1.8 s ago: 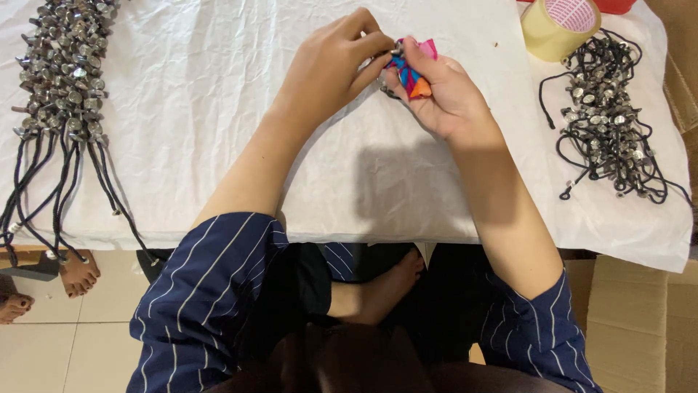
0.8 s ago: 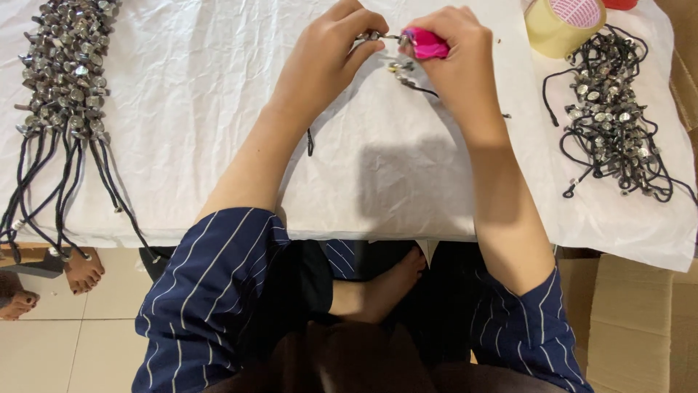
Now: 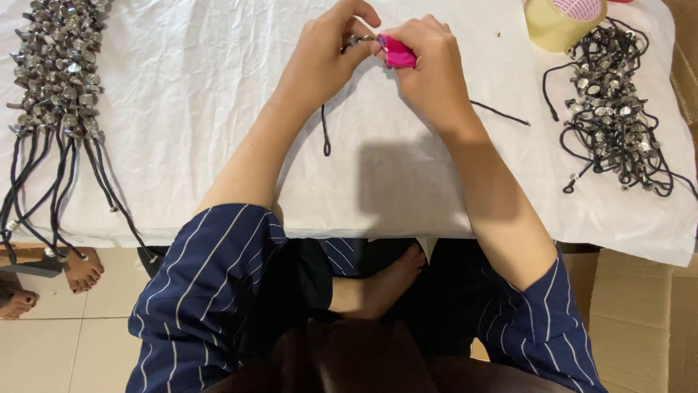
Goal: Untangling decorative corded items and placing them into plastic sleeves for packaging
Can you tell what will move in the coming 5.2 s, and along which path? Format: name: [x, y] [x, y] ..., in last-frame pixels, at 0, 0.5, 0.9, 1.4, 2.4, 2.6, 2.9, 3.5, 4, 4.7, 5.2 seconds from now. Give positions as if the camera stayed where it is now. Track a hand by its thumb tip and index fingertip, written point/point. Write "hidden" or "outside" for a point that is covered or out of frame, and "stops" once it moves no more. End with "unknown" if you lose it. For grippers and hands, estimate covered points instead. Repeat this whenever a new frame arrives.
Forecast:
pink, blue and orange cloth: [398, 51] [437, 19] [388, 52] [420, 35] [398, 42] [406, 45] [420, 32] [413, 34] [381, 51] [409, 42] [373, 50]
black cord with silver beads: [373, 39] [382, 65] [378, 55] [393, 57] [385, 66] [393, 71] [399, 70] [378, 70] [373, 74] [388, 77] [369, 67]
left hand: [373, 48]/[373, 30] [373, 33]/[367, 42] [374, 27]/[361, 50] [362, 40]/[361, 58] [377, 38]/[376, 28] [377, 42]/[372, 37] [381, 41]/[376, 37] [362, 26]/[359, 23] [355, 46]/[357, 18] [374, 51]/[376, 35] [368, 58]/[357, 27]
right hand: [388, 49]/[377, 44] [417, 14]/[417, 2] [378, 45]/[372, 35] [395, 29]/[404, 33] [381, 42]/[380, 15] [377, 46]/[391, 43] [399, 21]/[410, 29] [403, 21]/[399, 0] [375, 56]/[363, 22] [393, 42]/[396, 34] [362, 52]/[359, 25]

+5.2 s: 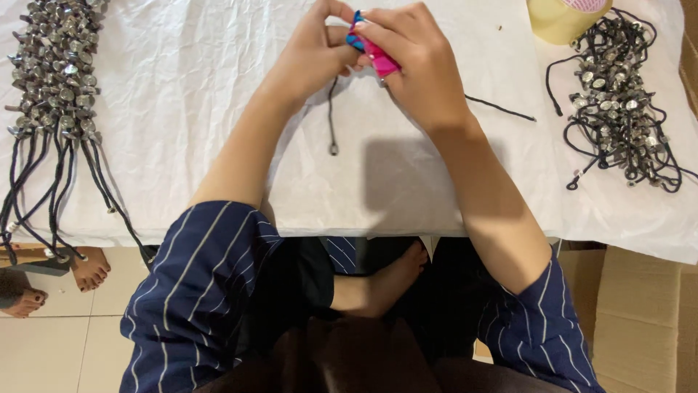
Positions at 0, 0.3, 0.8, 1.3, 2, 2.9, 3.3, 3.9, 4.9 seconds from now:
pink, blue and orange cloth: [372, 47] [378, 55] [400, 39] [435, 19] [408, 31] [410, 31] [423, 20] [386, 43] [425, 42]
black cord with silver beads: [369, 63] [372, 58] [388, 76] [385, 79] [387, 78] [381, 75] [380, 72] [378, 77] [387, 66]
left hand: [367, 54]/[356, 23] [352, 53]/[358, 30] [375, 34]/[368, 30] [364, 30]/[377, 21] [378, 28]/[376, 28] [375, 24]/[367, 39] [364, 13]/[346, 45] [368, 14]/[342, 53] [381, 10]/[362, 17]
right hand: [361, 48]/[356, 21] [384, 51]/[362, 30] [375, 43]/[391, 41] outside/[442, 3] [393, 31]/[394, 26] [379, 23]/[402, 33] [410, 12]/[409, 0] [359, 43]/[403, 62] outside/[415, 7]

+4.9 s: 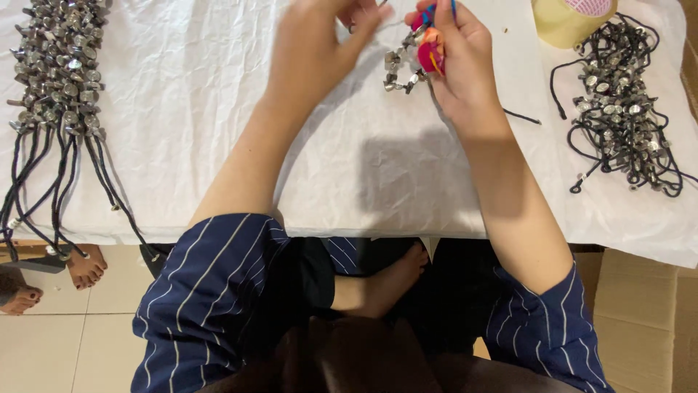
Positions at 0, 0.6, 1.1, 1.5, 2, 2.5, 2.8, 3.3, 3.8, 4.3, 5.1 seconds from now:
pink, blue and orange cloth: [431, 44] [431, 42] [396, 36] [400, 53] [475, 22] [507, 16] [407, 59] [466, 27] [432, 51] [408, 53] [387, 73]
black cord with silver beads: [393, 68] [351, 52] [338, 55] [350, 45] [321, 26] [313, 30] [358, 46] [330, 26] [292, 38] [265, 17] outside
left hand: [388, 12]/[370, 18] [369, 37]/[373, 34] [361, 20]/[371, 33] [381, 34]/[374, 47] [351, 2]/[312, 22] [356, 0]/[357, 14] [390, 37]/[382, 55] outside/[313, 24] outside/[287, 10] outside outside
right hand: outside/[422, 9] [440, 4]/[425, 15] [387, 40]/outside [381, 42]/[382, 32] outside/[488, 26] outside [390, 51]/[387, 38] [464, 1]/[456, 25] [418, 48]/[410, 47] [410, 56]/[392, 55] [350, 79]/[342, 70]

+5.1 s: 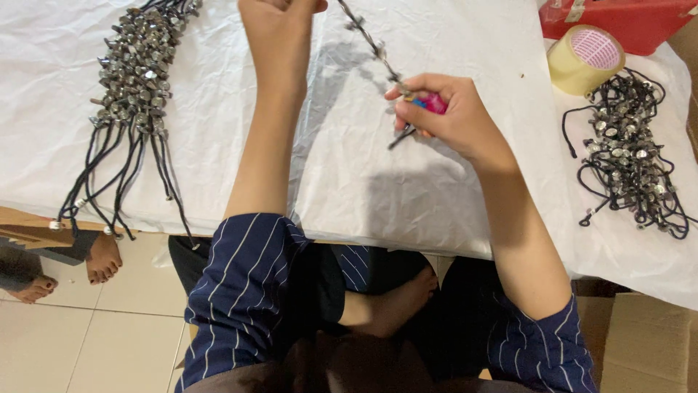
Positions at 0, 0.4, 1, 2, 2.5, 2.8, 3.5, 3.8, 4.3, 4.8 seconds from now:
pink, blue and orange cloth: [428, 104] [402, 96] hidden [670, 181] [657, 177] outside [608, 77] [533, 70] [522, 73] [506, 45]
black cord with silver beads: [368, 38] [267, 120] [118, 80] hidden hidden hidden hidden hidden hidden hidden
black cord with silver beads: hidden hidden hidden hidden [638, 153] [647, 113] [547, 79] [499, 63] [410, 66] [400, 64]
left hand: outside/[301, 6] [151, 87]/[162, 93] [76, 193]/[54, 179] [430, 175]/[447, 164] [492, 125]/[491, 127] [494, 118]/[496, 125] [508, 46]/[538, 33] [489, 81]/[475, 26] [449, 57]/[457, 60] [420, 59]/[432, 45]
right hand: [395, 106]/[388, 98] [369, 102]/[367, 100] outside [640, 171]/[643, 159] [635, 161]/[638, 163] outside unknown

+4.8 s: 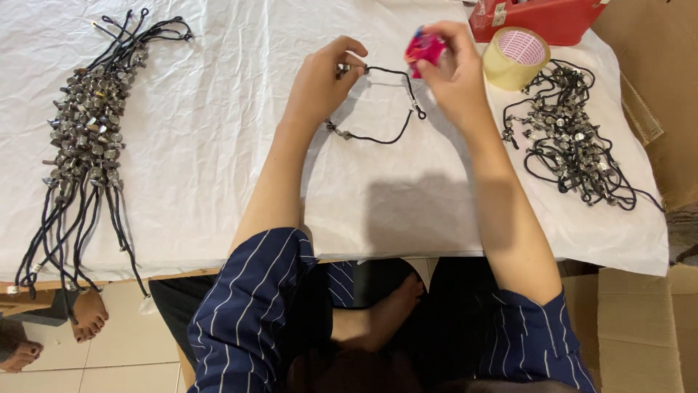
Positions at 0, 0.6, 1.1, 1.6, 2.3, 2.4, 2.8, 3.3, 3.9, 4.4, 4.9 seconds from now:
pink, blue and orange cloth: [425, 50] [386, 70] [433, 48] [471, 55] [398, 85] [406, 74] [437, 54] [451, 46] [389, 69] [431, 49] [398, 70]
black cord with silver beads: [338, 79] [347, 65] [316, 46] [303, 49] [327, 48] [323, 45] [319, 45] [337, 63] [351, 76] [353, 71] [360, 78]
left hand: [355, 72]/[363, 58] [364, 69]/[360, 47] [325, 42]/[321, 36] [301, 40]/[314, 26] [336, 42]/[341, 37] [333, 38]/[331, 42] [329, 39]/[328, 41] [349, 56]/[357, 45] [376, 74]/[375, 63] [374, 70]/[377, 58] [372, 81]/[377, 53]
right hand: [419, 66]/[428, 31] [386, 73]/[384, 69] [423, 49]/[429, 49] [464, 45]/[462, 44] [397, 85]/[393, 82] [407, 74]/[401, 72] [434, 37]/[432, 47] [453, 37]/[453, 22] [382, 73]/[392, 79] [429, 40]/[414, 41] [392, 77]/[385, 44]

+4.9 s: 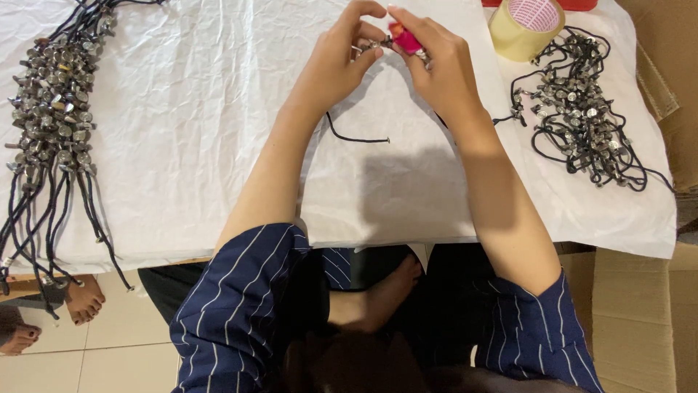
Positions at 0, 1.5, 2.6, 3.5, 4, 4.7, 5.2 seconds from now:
pink, blue and orange cloth: [406, 39] [418, 32] [400, 48] [427, 27] [405, 42] [418, 22] [394, 48]
black cord with silver beads: [363, 48] [370, 53] [365, 54] [368, 34] [381, 47] [379, 43] [373, 46]
left hand: [376, 52]/[383, 19] [385, 53]/[392, 34] [377, 57]/[381, 49] [377, 32]/[381, 37] [388, 38]/[386, 59] [389, 44]/[392, 33] [380, 44]/[378, 28]
right hand: [399, 47]/[393, 8] [418, 16]/[412, 36] [392, 48]/[393, 50] [427, 18]/[414, 0] [397, 35]/[395, 45] [422, 48]/[429, 13] [384, 55]/[384, 24]

